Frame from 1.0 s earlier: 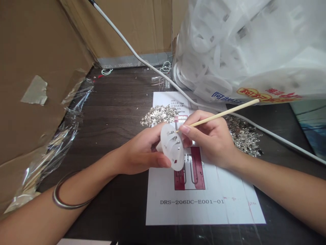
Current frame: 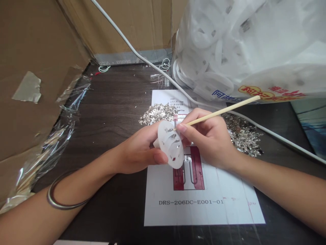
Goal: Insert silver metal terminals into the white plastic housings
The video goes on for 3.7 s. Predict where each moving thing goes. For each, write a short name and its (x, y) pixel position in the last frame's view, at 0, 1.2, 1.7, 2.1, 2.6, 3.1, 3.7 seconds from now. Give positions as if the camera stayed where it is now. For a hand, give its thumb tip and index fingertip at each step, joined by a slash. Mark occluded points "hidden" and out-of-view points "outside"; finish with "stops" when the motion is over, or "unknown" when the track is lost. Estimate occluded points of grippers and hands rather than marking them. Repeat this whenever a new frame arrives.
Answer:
round white plastic housing: (171, 144) (171, 146) (171, 147) (170, 148) (164, 155) (166, 159) (164, 157)
thin bamboo stick: (219, 112) (218, 114) (228, 115) (234, 141) (232, 147) (222, 160) (220, 155)
left hand: (173, 162)/(177, 144) (175, 162)/(172, 148) (174, 163)/(184, 146) (176, 169)/(180, 145) (160, 173)/(171, 156) (170, 160)/(157, 164) (165, 155)/(161, 164)
right hand: (173, 127)/(183, 134) (171, 131)/(179, 134) (181, 125)/(188, 132) (180, 127)/(176, 123) (172, 139)/(175, 135) (172, 148)/(175, 141) (174, 147)/(174, 137)

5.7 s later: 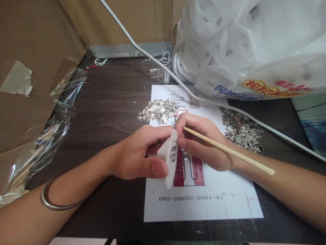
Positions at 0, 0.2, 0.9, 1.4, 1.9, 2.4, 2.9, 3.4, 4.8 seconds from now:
round white plastic housing: (170, 158) (170, 158) (169, 155) (169, 156) (170, 156) (171, 157) (169, 157) (170, 158) (171, 151)
thin bamboo stick: (228, 150) (229, 150) (232, 147) (233, 149) (233, 151) (233, 157) (234, 151) (234, 152) (235, 138)
left hand: (174, 177)/(168, 159) (177, 178)/(171, 157) (173, 173)/(165, 156) (173, 173)/(168, 157) (174, 172)/(163, 158) (179, 173)/(163, 158) (175, 172)/(162, 157) (177, 172)/(162, 159) (177, 156)/(173, 155)

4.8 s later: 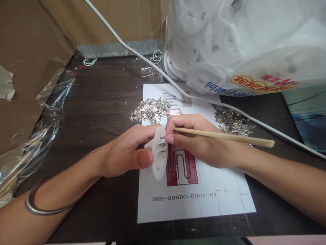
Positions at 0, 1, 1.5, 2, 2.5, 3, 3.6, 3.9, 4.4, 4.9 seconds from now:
round white plastic housing: (159, 152) (161, 155) (160, 136) (162, 135) (162, 135) (160, 132) stops
thin bamboo stick: (223, 136) (225, 132) (220, 109) (208, 100) (212, 101) stops
left hand: (160, 158)/(163, 156) (163, 166)/(159, 157) (158, 157)/(176, 135) (164, 154)/(180, 131) (161, 146)/(170, 134) (157, 141)/(168, 135) (157, 139)/(168, 137) (157, 141)/(167, 139) (155, 136)/(168, 136) (157, 135)/(168, 136)
right hand: (167, 138)/(176, 146) (167, 140)/(177, 147) (178, 113)/(168, 118) (170, 114)/(178, 124) (167, 122)/(175, 129) (174, 117)/(182, 126) (170, 119)/(179, 127) (174, 117)/(182, 127) (173, 118)/(183, 128) (171, 120)/(179, 129)

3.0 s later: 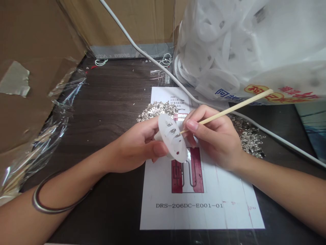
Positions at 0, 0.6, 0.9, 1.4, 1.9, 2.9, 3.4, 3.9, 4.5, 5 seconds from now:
round white plastic housing: (172, 138) (172, 138) (172, 139) (172, 137) (172, 137) (168, 137) (167, 142) (168, 145) (168, 143) (167, 141)
thin bamboo stick: (227, 111) (226, 112) (227, 111) (227, 110) (226, 111) (227, 111) (236, 118) (229, 118) stops
left hand: (172, 150)/(177, 141) (173, 148)/(177, 143) (173, 150)/(176, 144) (172, 145)/(177, 141) (173, 144)/(177, 141) (176, 138)/(171, 140) (174, 140)/(182, 141) (177, 151)/(184, 145) (177, 143)/(197, 133) (176, 137)/(184, 141)
right hand: (186, 124)/(193, 132) (181, 125)/(189, 133) (186, 123)/(193, 133) (185, 124)/(193, 134) (182, 126)/(189, 136) (172, 130)/(183, 138) (183, 130)/(190, 138) (180, 129)/(185, 137) (182, 131)/(189, 141) (178, 132)/(186, 142)

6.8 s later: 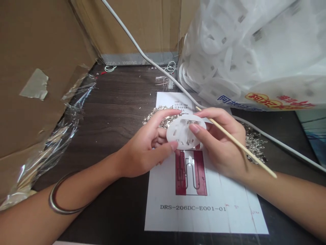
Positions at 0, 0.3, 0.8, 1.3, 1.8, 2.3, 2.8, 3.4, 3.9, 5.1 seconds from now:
round white plastic housing: (186, 132) (187, 126) (178, 129) (179, 132) (176, 131) (181, 126) (181, 126) (184, 126) (184, 128) (179, 147)
thin bamboo stick: (236, 142) (238, 153) (213, 140) (228, 138) (218, 145) (217, 144) (219, 147) (221, 148) (224, 149) (229, 155)
left hand: (182, 144)/(182, 116) (179, 136)/(184, 119) (181, 137)/(181, 114) (179, 145)/(185, 110) (168, 125)/(181, 107) (172, 120)/(166, 137) (173, 124)/(164, 140) (176, 128)/(165, 147) (171, 124)/(168, 144) (176, 143)/(173, 162)
right hand: (189, 127)/(195, 120) (190, 137)/(200, 125) (181, 145)/(191, 108) (187, 131)/(191, 104) (179, 149)/(182, 111) (179, 144)/(188, 120) (179, 145)/(188, 122) (182, 143)/(187, 122) (183, 145)/(188, 123) (182, 167)/(181, 139)

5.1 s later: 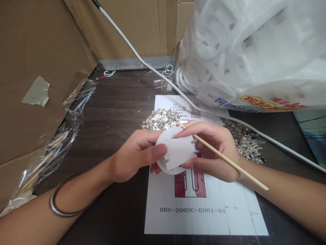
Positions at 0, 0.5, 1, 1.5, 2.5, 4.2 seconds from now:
round white plastic housing: (176, 150) (175, 154) (176, 151) (174, 146) (175, 143) hidden
left hand: (172, 147)/(171, 165) (173, 152)/(164, 178) (174, 151)/(157, 177) (172, 147)/(159, 172) (173, 144)/(158, 166) outside
right hand: (180, 170)/(178, 142) (182, 174)/(178, 146) (180, 169)/(177, 147) (179, 165)/(177, 143) (180, 161)/(179, 135) (288, 212)/(282, 205)

